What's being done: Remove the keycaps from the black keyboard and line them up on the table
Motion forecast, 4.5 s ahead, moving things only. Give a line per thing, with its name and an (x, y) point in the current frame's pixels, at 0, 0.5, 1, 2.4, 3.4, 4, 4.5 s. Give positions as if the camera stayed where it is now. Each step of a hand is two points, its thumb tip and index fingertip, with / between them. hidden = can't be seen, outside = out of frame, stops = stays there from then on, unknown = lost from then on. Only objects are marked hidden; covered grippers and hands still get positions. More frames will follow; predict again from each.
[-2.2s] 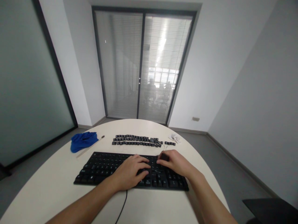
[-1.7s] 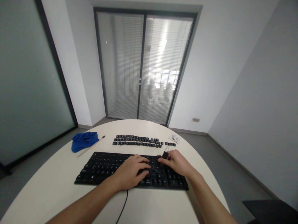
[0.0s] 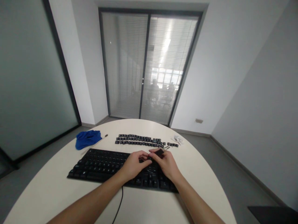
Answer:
wire keycap puller with black handle: (159, 152) (158, 153) (157, 153) (159, 156) (174, 149) (171, 148) (174, 146)
black keycap: (146, 157) (145, 157) (145, 155) (149, 156) (167, 148) stops
left hand: (151, 161)/(152, 157) (151, 160)/(149, 158) (151, 161)/(148, 155) (150, 158)/(148, 156) (150, 160)/(150, 159) (150, 162)/(151, 162) (154, 177)/(157, 169)
right hand: (151, 152)/(149, 152) (149, 154)/(146, 155) (148, 153)/(146, 152) (154, 157)/(148, 153) (169, 149)/(168, 147) (167, 148)/(166, 145) (170, 141)/(167, 140)

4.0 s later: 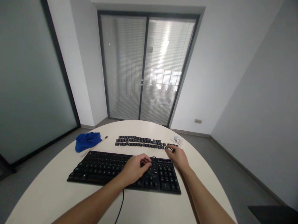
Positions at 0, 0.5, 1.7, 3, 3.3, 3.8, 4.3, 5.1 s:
wire keycap puller with black handle: (171, 149) (175, 147) (165, 157) (163, 160) (164, 157) (166, 154) (159, 156) (158, 155)
black keycap: hidden hidden hidden (160, 169) (160, 167) (160, 164) (148, 160) (148, 158)
left hand: (151, 164)/(152, 163) (155, 179)/(158, 170) (159, 192)/(165, 180) (158, 192)/(164, 179) (157, 189)/(163, 177) (157, 183)/(160, 173) (152, 163)/(150, 158) (152, 163)/(149, 156)
right hand: (167, 149)/(167, 146) (170, 142)/(167, 141) (158, 154)/(162, 159) (160, 166)/(159, 165) (160, 160)/(163, 165) (160, 157)/(161, 162) (151, 158)/(147, 156) (152, 155)/(149, 154)

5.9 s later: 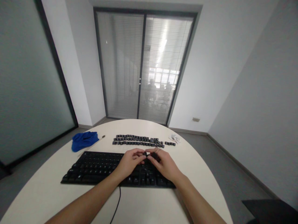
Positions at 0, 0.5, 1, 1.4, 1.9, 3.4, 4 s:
wire keycap puller with black handle: (155, 156) (162, 152) (172, 146) (171, 147) (173, 144) (162, 153) (160, 152)
black keycap: (146, 154) (154, 150) (167, 147) stops
black keycap: hidden hidden hidden hidden hidden (159, 163) (151, 158)
left hand: (147, 157)/(146, 154) (148, 159)/(146, 155) (148, 160)/(146, 158) (147, 161)/(147, 159) (151, 173)/(153, 164) (150, 183)/(158, 173) (149, 168)/(150, 158)
right hand: (150, 157)/(146, 152) (156, 152)/(152, 148) (169, 149)/(168, 148) (168, 149)/(167, 146) (169, 144)/(169, 143) (158, 154)/(158, 160) (155, 152)/(153, 156)

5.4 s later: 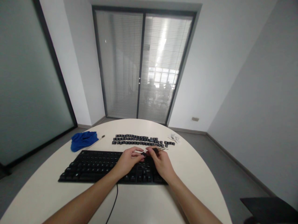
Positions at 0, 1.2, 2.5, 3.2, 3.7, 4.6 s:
wire keycap puller with black handle: (155, 151) (154, 157) (175, 146) (170, 147) (164, 150) (164, 155)
black keycap: (143, 154) (144, 154) (169, 146) hidden hidden (169, 146)
left hand: (146, 156)/(144, 152) (145, 156)/(145, 154) (146, 160)/(146, 158) (150, 184)/(157, 173) stops
right hand: (150, 148)/(145, 149) (147, 158)/(143, 153) (171, 147)/(171, 144) (163, 143)/(163, 149) (160, 149)/(161, 152) (158, 160)/(158, 161)

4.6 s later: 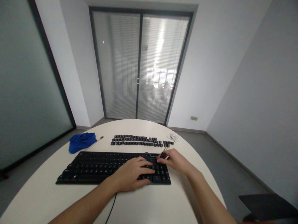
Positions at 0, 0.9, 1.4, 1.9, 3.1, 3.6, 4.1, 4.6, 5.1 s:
wire keycap puller with black handle: (163, 155) (164, 152) (165, 149) (154, 154) (156, 154) (154, 154) (153, 154) (158, 153) (152, 160)
black keycap: (160, 164) (160, 163) (157, 158) (142, 155) stops
left hand: (150, 183)/(157, 174) (149, 182)/(157, 173) (148, 173)/(153, 163) (146, 158)/(144, 157) (145, 159)/(143, 156) (145, 157)/(143, 154) (145, 157)/(143, 153) (144, 155)/(143, 151) (144, 156)/(141, 157)
right hand: (157, 160)/(157, 161) (158, 155)/(161, 161) (158, 151)/(158, 155) (146, 154)/(144, 153) (146, 153)/(146, 152) (147, 152)/(145, 154) (147, 151)/(145, 152) (152, 147)/(148, 151) (146, 157)/(141, 153)

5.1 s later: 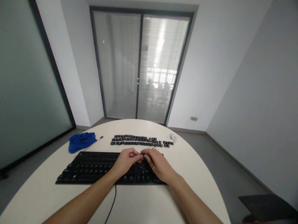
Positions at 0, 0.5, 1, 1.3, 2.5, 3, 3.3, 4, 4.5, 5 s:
wire keycap puller with black handle: (152, 160) (152, 157) (177, 146) (177, 148) (177, 146) (173, 145) (167, 150) (165, 150) stops
black keycap: (142, 154) (143, 155) (170, 144) stops
left hand: (144, 155)/(141, 157) (144, 156)/(143, 155) (145, 161)/(146, 158) (145, 161)/(146, 159) (145, 162)/(146, 161) (149, 180)/(152, 170) (149, 184)/(155, 172) (149, 183)/(154, 173) (148, 183)/(154, 173) (148, 180)/(156, 168)
right hand: (146, 157)/(140, 153) (146, 159)/(144, 154) (170, 144)/(170, 142) (173, 147)/(173, 145) (172, 145)/(172, 143) (174, 138)/(167, 138) (164, 142)/(163, 149) (162, 142)/(164, 151) (161, 143)/(161, 152) (160, 151)/(162, 157)

